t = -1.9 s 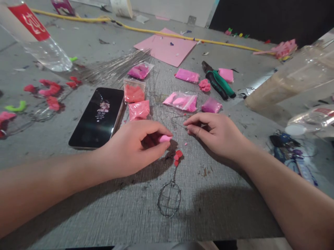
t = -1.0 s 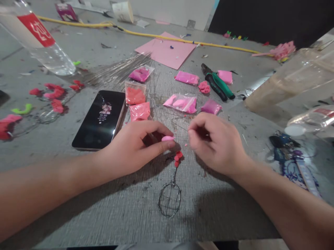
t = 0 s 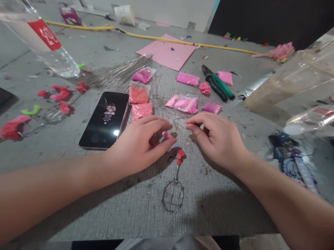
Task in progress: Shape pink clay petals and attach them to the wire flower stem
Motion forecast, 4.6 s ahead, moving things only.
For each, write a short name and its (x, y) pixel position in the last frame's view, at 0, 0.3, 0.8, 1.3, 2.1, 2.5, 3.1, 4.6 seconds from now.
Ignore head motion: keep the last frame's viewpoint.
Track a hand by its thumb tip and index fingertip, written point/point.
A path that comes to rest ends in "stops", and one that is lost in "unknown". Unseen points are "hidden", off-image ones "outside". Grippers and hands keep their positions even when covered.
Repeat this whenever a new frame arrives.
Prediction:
pink clay lump: (166, 135) (170, 142) hidden hidden hidden hidden hidden hidden
tiny pink clay petal: (187, 143) (187, 143) (170, 146) (177, 148) (175, 149) (180, 146) (189, 142) (202, 115)
left hand: (175, 139)/(173, 131) (173, 135)/(170, 133) (177, 148)/(169, 165) (178, 145)/(171, 163) (177, 148)/(171, 163) (172, 148)/(165, 162) (172, 144)/(167, 150) (187, 135)/(188, 140)
right hand: (191, 127)/(188, 128) (187, 132)/(189, 137) (176, 150)/(168, 148) (180, 148)/(171, 147) (181, 150)/(174, 150) (178, 149)/(173, 148) (185, 144)/(187, 140) (207, 109)/(205, 119)

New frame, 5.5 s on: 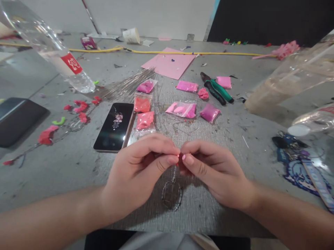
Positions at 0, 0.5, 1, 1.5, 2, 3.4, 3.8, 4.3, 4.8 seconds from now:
tiny pink clay petal: (184, 158) (183, 158) (182, 157) (182, 156) (182, 157) (183, 165) stops
left hand: (176, 157)/(183, 158) (178, 158)/(184, 162) (177, 159)/(183, 161) (178, 157)/(182, 155) (178, 156)/(182, 156) (180, 164)/(188, 168) (179, 166)/(191, 166) (179, 166)/(186, 167) (176, 166)/(186, 166)
right hand: (180, 162)/(181, 166) (182, 161)/(183, 168) (182, 159)/(182, 167) (180, 157)/(181, 166) (182, 158)/(182, 166) (183, 167)/(200, 181) (183, 169)/(199, 181) (183, 169)/(197, 179) (181, 166)/(195, 177)

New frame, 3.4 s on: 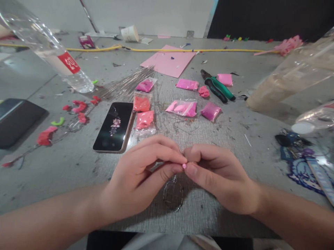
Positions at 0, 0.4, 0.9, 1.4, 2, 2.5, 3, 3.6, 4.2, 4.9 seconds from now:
left hand: (181, 164)/(190, 169) (180, 167)/(192, 166) (181, 167)/(187, 168) (177, 167)/(187, 167) (168, 138)/(166, 135) (170, 137)/(166, 151) (178, 151)/(185, 155) (176, 147)/(178, 146) (172, 157)/(185, 149) (169, 155)/(179, 149)
right hand: (184, 168)/(202, 182) (184, 170)/(201, 182) (184, 170)/(199, 180) (183, 167)/(196, 178) (193, 134)/(194, 140) (180, 150)/(178, 147) (180, 152)/(177, 151) (186, 155)/(176, 155) (185, 160)/(177, 164) (181, 154)/(186, 161)

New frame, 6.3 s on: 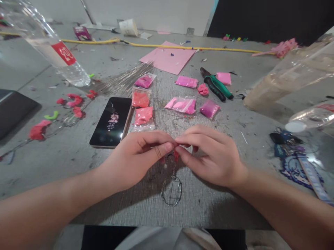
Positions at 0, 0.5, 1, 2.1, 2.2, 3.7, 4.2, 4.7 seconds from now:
left hand: (175, 145)/(179, 153) (176, 148)/(180, 153) (174, 150)/(175, 156) (168, 134)/(165, 147) (169, 136)/(168, 146) (170, 140)/(166, 142) (172, 139)/(167, 142) (173, 143)/(174, 147)
right hand: (179, 149)/(176, 145) (181, 150)/(179, 155) (180, 152)/(177, 156) (171, 138)/(169, 142) (170, 138)/(168, 142) (171, 138)/(170, 142) (172, 138)/(168, 142) (170, 153)/(167, 143)

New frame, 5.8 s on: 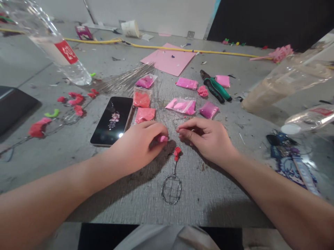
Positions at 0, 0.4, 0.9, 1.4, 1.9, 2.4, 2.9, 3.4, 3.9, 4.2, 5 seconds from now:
left hand: (163, 141)/(166, 140) (167, 138)/(170, 137) (165, 140)/(171, 133) (171, 140)/(167, 141) (169, 138)/(170, 139) (169, 138)/(169, 132) (171, 140)/(169, 140) (171, 138)/(170, 139) (171, 139)/(169, 141) (171, 140)/(169, 141) (175, 143)/(177, 136)
right hand: (179, 131)/(178, 132) (177, 133)/(180, 134) (179, 132)/(178, 130) (181, 130)/(178, 125) (175, 132)/(174, 136) (175, 131)/(177, 133) (172, 140)/(176, 137) (180, 128)/(177, 129) (186, 142)/(176, 146) (186, 142)/(173, 144) (177, 143)/(175, 140)

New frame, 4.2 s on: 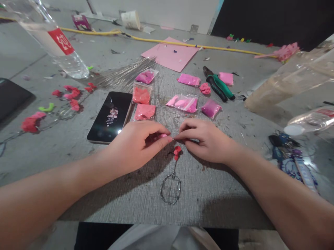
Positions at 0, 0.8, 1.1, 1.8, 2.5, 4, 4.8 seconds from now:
pink clay lump: (163, 136) (170, 136) (173, 135) (164, 129) hidden (161, 128) (161, 128)
bag of coral-pink clay: (145, 112) (145, 112) (145, 112) (144, 108) (143, 106) stops
left hand: (171, 138)/(169, 139) (176, 142)/(178, 134) (175, 140)/(183, 132) (167, 132)/(167, 128) (171, 133)/(168, 132) (175, 160)/(169, 165) (169, 154)/(169, 160)
right hand: (187, 141)/(173, 142) (178, 142)/(175, 138) (180, 138)/(179, 140) (187, 127)/(187, 133) (176, 144)/(176, 144) (179, 160)/(171, 164) (176, 162)/(177, 153)

